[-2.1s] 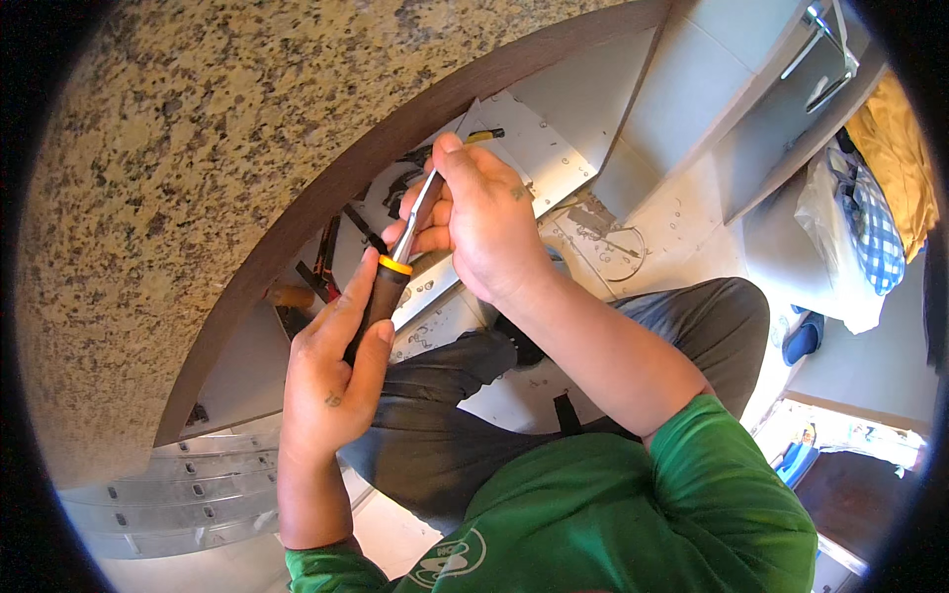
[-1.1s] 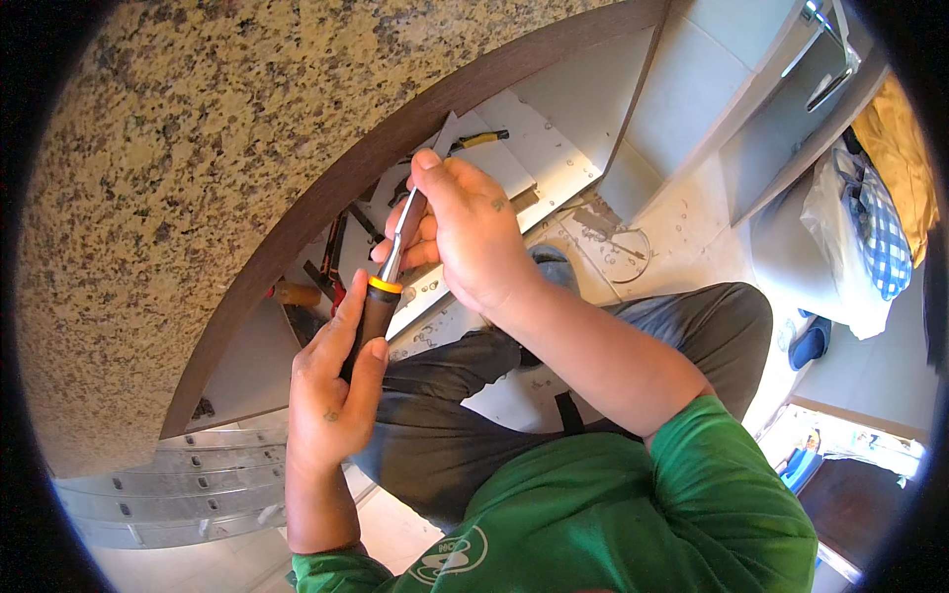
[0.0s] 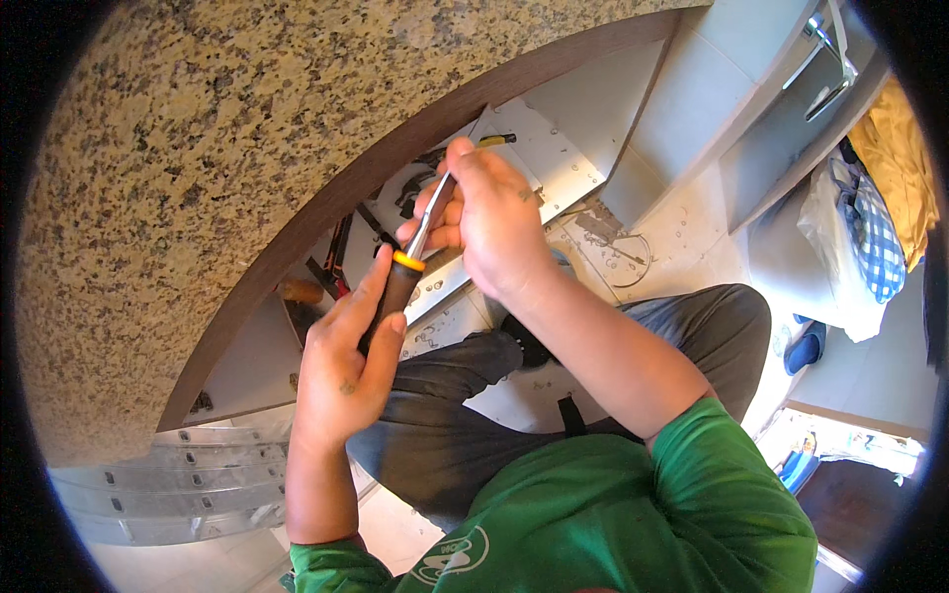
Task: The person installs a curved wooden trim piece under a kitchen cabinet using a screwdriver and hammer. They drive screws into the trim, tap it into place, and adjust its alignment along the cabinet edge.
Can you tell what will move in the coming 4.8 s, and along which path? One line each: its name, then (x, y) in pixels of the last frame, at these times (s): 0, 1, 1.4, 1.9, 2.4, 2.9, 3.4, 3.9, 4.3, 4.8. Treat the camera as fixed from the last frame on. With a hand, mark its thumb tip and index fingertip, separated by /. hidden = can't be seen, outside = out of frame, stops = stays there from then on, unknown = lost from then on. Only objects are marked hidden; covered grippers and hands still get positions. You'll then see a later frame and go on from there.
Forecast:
chisel with black and yellow handle: (415, 249) (443, 227) (445, 220) (468, 205) (451, 220) (458, 220) (460, 212) (464, 209) (477, 198) (514, 170)
left hand: (400, 320)/(389, 258) (419, 299)/(409, 237) (420, 290)/(412, 227) (439, 275)/(433, 213) (436, 287)/(427, 222) (434, 296)/(420, 235) (437, 285)/(426, 226) (448, 281)/(435, 223) (451, 271)/(439, 213) (481, 244)/(471, 180)
right hand: (468, 134)/(447, 165) (487, 117)/(466, 151) (497, 112)/(474, 146) (511, 112)/(490, 134) (504, 112)/(480, 141) (502, 115)/(477, 144) (511, 106)/(487, 135) (520, 100)/(494, 130) (525, 98)/(501, 129) (556, 80)/(530, 106)

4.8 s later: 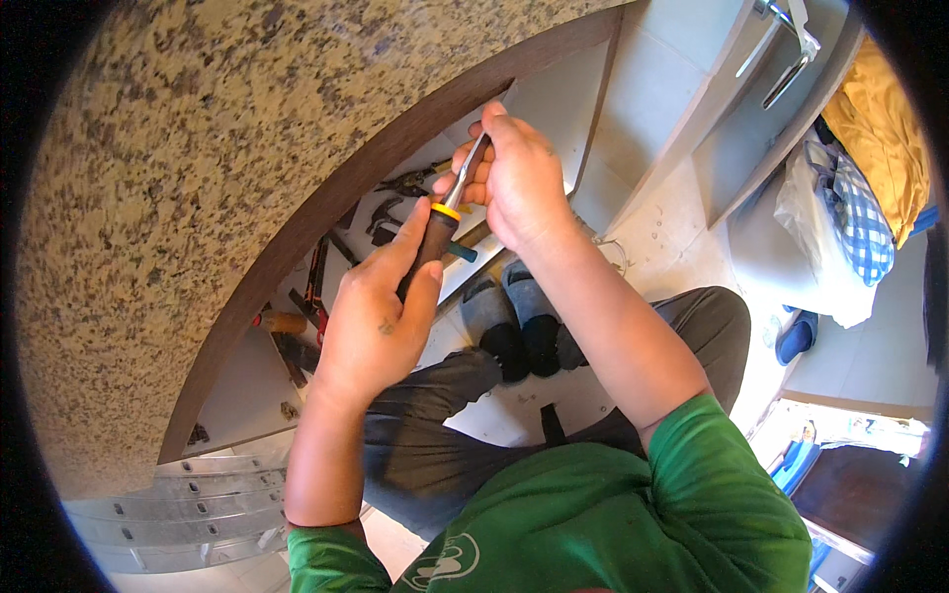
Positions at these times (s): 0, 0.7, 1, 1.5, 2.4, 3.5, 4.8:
chisel with black and yellow handle: (452, 202) (423, 330) (419, 371) (422, 379) (436, 365) (327, 336) (322, 323)
left hand: (424, 279)/(413, 217) (422, 378)/(410, 333) (421, 416)/(406, 380) (425, 422)/(410, 383) (441, 419)/(422, 373) (330, 396)/(306, 344) (315, 391)/(296, 334)
right hand: (489, 104)/(466, 134) (559, 116)/(532, 137) (509, 86)/(475, 89) (548, 66)/(530, 76) (513, 241)/(510, 240) (332, 238)/(340, 266) (337, 225)/(342, 256)

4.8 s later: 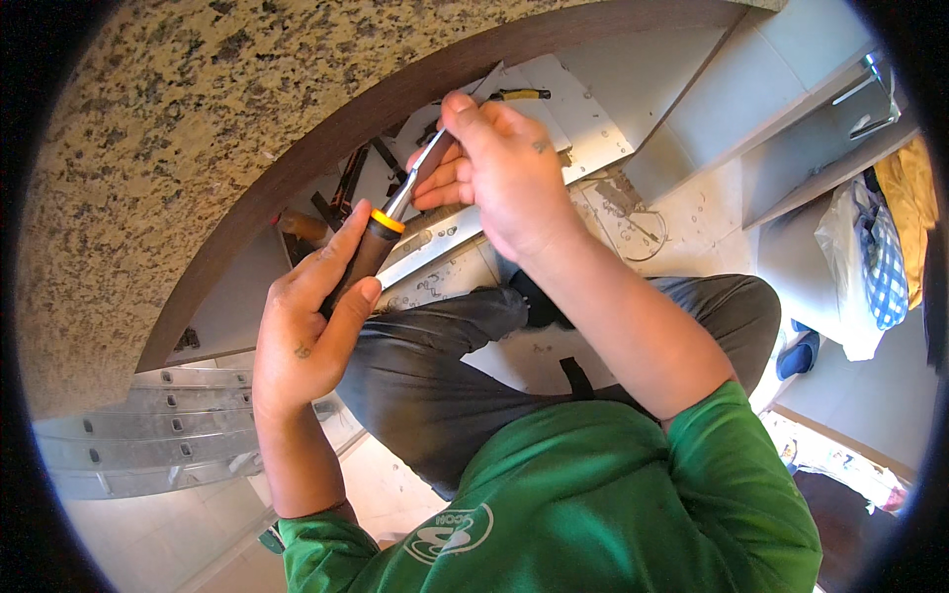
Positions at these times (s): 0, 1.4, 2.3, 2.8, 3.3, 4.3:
chisel with black and yellow handle: (396, 208) (390, 221) (413, 201) (432, 191) (435, 186) (493, 170)
left hand: (365, 291)/(353, 218) (370, 299)/(356, 226) (387, 276)/(378, 203) (401, 275)/(390, 201) (396, 273)/(386, 200) (462, 240)/(457, 168)
right hand: (449, 98)/(437, 136) (448, 100)/(434, 143) (476, 85)/(459, 120) (486, 81)/(471, 116) (496, 75)/(476, 116) (566, 74)/(533, 102)

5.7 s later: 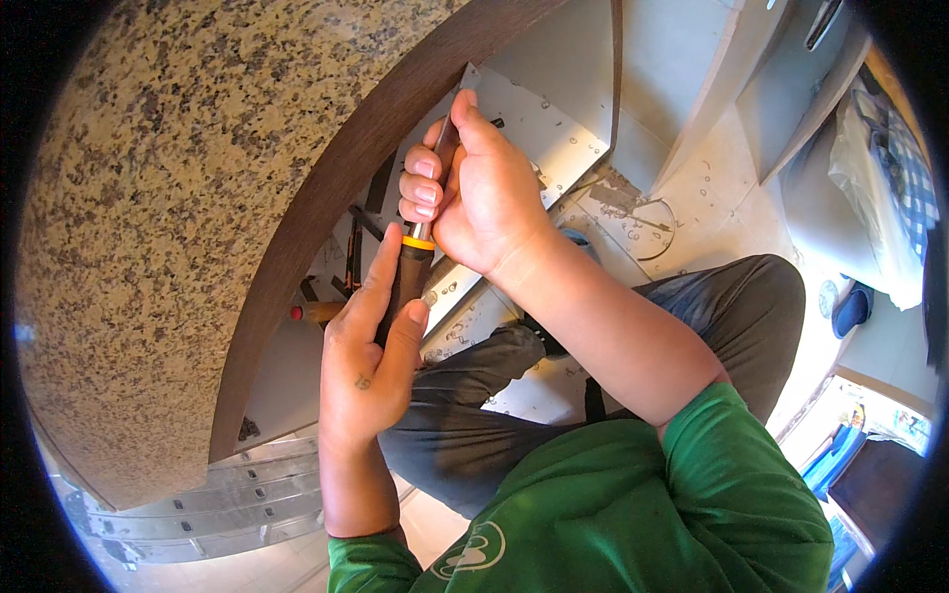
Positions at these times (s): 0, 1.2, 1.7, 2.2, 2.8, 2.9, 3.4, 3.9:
chisel with black and yellow handle: (423, 228) (432, 207) (423, 225) (451, 191) (503, 160) (533, 196) (534, 362) (492, 378)
left hand: (417, 308)/(396, 248) (420, 293)/(396, 224) (419, 302)/(396, 234) (441, 275)/(419, 208) (488, 246)/(468, 177) (517, 278)/(499, 205) (536, 417)/(518, 365) (505, 423)/(485, 379)
right hand: (472, 89)/(438, 135) (486, 74)/(451, 115) (473, 81)/(443, 125) (496, 62)/(467, 103) (558, 47)/(528, 82) (596, 76)/(559, 111) (540, 252)/(543, 260) (571, 181)/(578, 161)

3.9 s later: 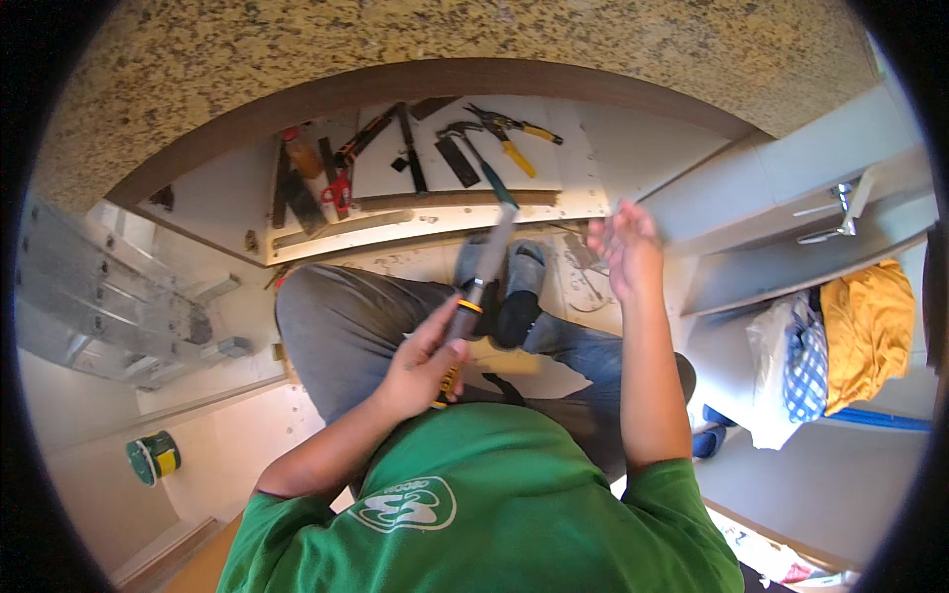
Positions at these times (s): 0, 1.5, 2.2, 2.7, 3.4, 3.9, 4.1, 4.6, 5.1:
chisel with black and yellow handle: (472, 301) (456, 290) (462, 292) (549, 323) (547, 319) (543, 322) (544, 321) (564, 317) (576, 359)
small black chisel cap: (399, 165) (399, 165) (399, 165) (399, 165) (399, 165) (399, 165) (399, 162) (416, 168) (519, 251)
left hand: (463, 346)/(456, 301) (453, 331)/(442, 292) (461, 336)/(449, 294) (538, 360)/(526, 302) (482, 262)/(467, 284) (395, 171)/(382, 159) (391, 170)/(382, 162) (396, 164)/(409, 155) (477, 222)/(499, 218)
right hand: (620, 210)/(626, 204) (548, 138)/(621, 111) (547, 319)/(553, 326) (559, 322)/(519, 331) (536, 328)/(532, 320) (530, 330)/(530, 327) (531, 329)/(531, 326) (564, 326)/(549, 320) (576, 381)/(556, 366)

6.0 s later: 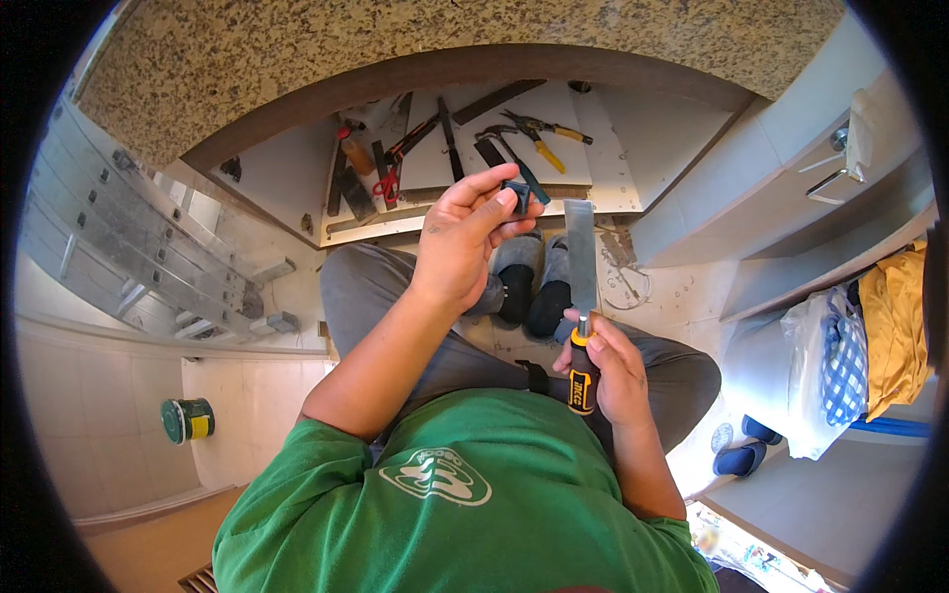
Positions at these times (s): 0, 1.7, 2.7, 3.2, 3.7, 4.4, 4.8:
chisel with black and yellow handle: (583, 323) (560, 300) (418, 138) (417, 148) stops
small black chisel cap: (516, 197) (533, 212) (412, 113) (415, 128) hidden hidden hidden
long flat metal file: (451, 142) (451, 142) (451, 142) (451, 142) (454, 158) (489, 161) (476, 177)
left hand: (508, 193)/(507, 183) (529, 248)/(528, 238) (440, 165)/(437, 177) (433, 183)/(417, 178) (429, 176)/(409, 165) (481, 213)/(482, 226) (462, 218)/(447, 226)
right hand: (592, 337)/(571, 322) (555, 323)/(566, 310) (572, 329)/(571, 332) (470, 187)/(480, 194) (456, 176)/(467, 184) (541, 221)/(535, 228) (501, 169)/(499, 177)

